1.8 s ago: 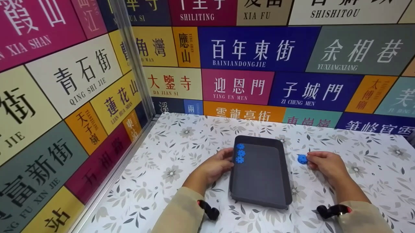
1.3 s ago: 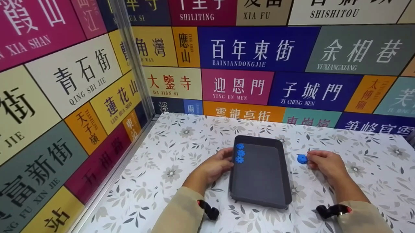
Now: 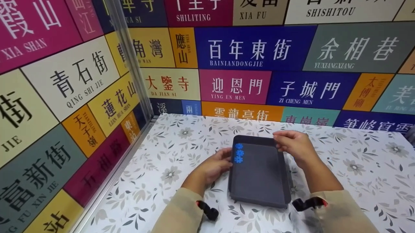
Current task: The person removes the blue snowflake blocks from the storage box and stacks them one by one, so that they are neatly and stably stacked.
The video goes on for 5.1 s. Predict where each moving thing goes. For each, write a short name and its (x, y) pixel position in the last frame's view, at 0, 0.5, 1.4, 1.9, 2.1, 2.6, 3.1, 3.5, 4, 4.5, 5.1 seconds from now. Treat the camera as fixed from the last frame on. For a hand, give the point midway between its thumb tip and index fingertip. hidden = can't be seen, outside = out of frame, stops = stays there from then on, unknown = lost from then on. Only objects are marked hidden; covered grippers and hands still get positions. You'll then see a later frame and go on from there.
blue snowflake block: (239, 159) (239, 159) (239, 159) (239, 159) (239, 159) (238, 159) (239, 158) (239, 156) (238, 143) (252, 136) (295, 145)
right hand: (276, 132) (253, 129) (244, 140) (243, 150) (243, 153) (243, 157) (244, 157) (242, 151) (242, 136) (258, 129) (300, 138)

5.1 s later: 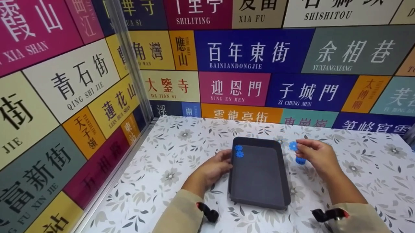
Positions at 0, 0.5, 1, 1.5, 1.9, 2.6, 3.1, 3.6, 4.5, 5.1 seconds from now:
blue snowflake block: (294, 146) (301, 155) (301, 157) stops
right hand: (299, 139) (307, 148) (307, 151) (307, 151) (308, 152) (307, 147) (287, 138) (263, 132) (247, 135) (245, 146)

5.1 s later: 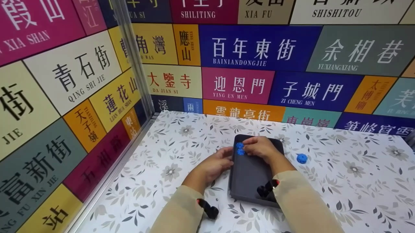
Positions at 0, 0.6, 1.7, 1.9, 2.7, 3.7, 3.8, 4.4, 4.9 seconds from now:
blue snowflake block: (241, 151) (241, 151) (239, 152) (239, 152) (241, 138) (287, 144) (294, 145) (305, 154) (303, 156)
right hand: (246, 143) (246, 149) (245, 151) (246, 150) (248, 133) (293, 138) (299, 140) (309, 148) (308, 150)

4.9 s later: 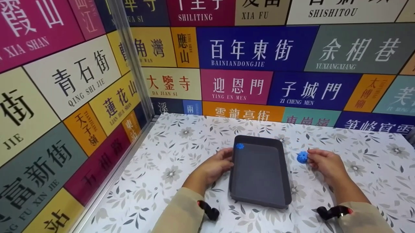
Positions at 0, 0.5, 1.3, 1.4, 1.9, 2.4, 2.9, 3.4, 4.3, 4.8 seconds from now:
right hand: (308, 149) (309, 150) (310, 149) (310, 147) (294, 137) (270, 127) (254, 124) (249, 131) (245, 143) (245, 147)

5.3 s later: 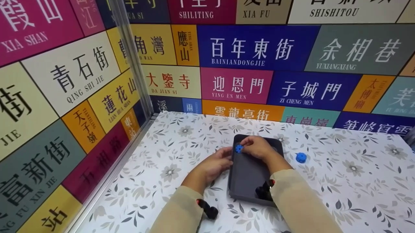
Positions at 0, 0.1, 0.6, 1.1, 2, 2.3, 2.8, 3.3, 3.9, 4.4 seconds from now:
blue snowflake block: (239, 148) (239, 148) (241, 141) (255, 125) (303, 144) (304, 150) (303, 154) stops
right hand: (245, 145) (245, 144) (247, 136) (260, 121) (309, 140) (311, 145) (309, 148) stops

